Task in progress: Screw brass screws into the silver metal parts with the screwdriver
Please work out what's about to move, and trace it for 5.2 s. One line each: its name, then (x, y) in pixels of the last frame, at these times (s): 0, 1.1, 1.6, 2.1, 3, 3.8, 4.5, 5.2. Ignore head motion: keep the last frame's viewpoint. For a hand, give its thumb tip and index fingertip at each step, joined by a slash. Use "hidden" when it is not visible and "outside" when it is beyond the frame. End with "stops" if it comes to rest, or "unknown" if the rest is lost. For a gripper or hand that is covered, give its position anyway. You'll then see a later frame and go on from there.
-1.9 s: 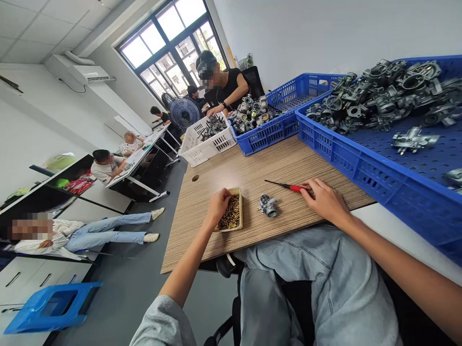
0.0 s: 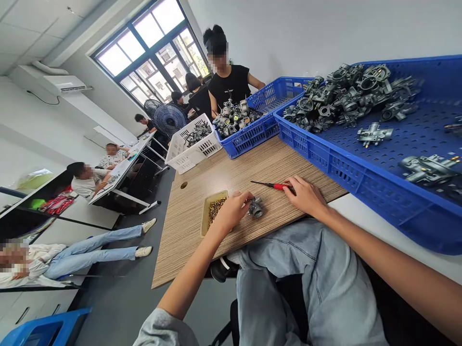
red-handled screwdriver: (274, 185) (274, 185) (274, 185) (275, 187) (279, 188) (269, 198) (271, 197) (270, 203)
left hand: (249, 203)/(254, 201) (263, 207)/(253, 194) (264, 213)/(263, 192) (268, 211)/(251, 188) (260, 207)/(250, 193) (260, 207)/(250, 193) (260, 206)/(250, 193) (260, 201)/(252, 193)
right hand: (285, 187)/(284, 185) (285, 187)/(284, 185) (285, 187)/(284, 184) (283, 190)/(281, 187) (290, 183)/(287, 179) (284, 197)/(273, 194) (283, 197)/(276, 192) (285, 203)/(274, 199)

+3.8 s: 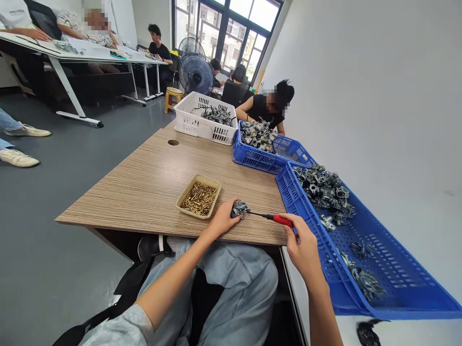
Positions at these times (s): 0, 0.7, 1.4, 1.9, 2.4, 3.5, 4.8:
right hand: (287, 225)/(279, 217) (285, 224)/(279, 217) (284, 230)/(276, 221) (282, 235)/(268, 225) (278, 230)/(272, 221) (273, 220)/(276, 219) (277, 221)/(281, 225)

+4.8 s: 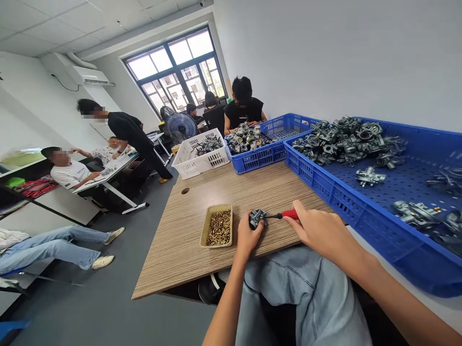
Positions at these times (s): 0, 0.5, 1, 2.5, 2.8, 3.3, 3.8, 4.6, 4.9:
right hand: (289, 216)/(297, 217) (287, 219)/(288, 213) (288, 216)/(293, 217) (287, 218)/(293, 215) (287, 216)/(294, 214) (290, 222)/(287, 220) (289, 219)/(294, 218) (290, 221)/(288, 217) (290, 220)/(290, 217)

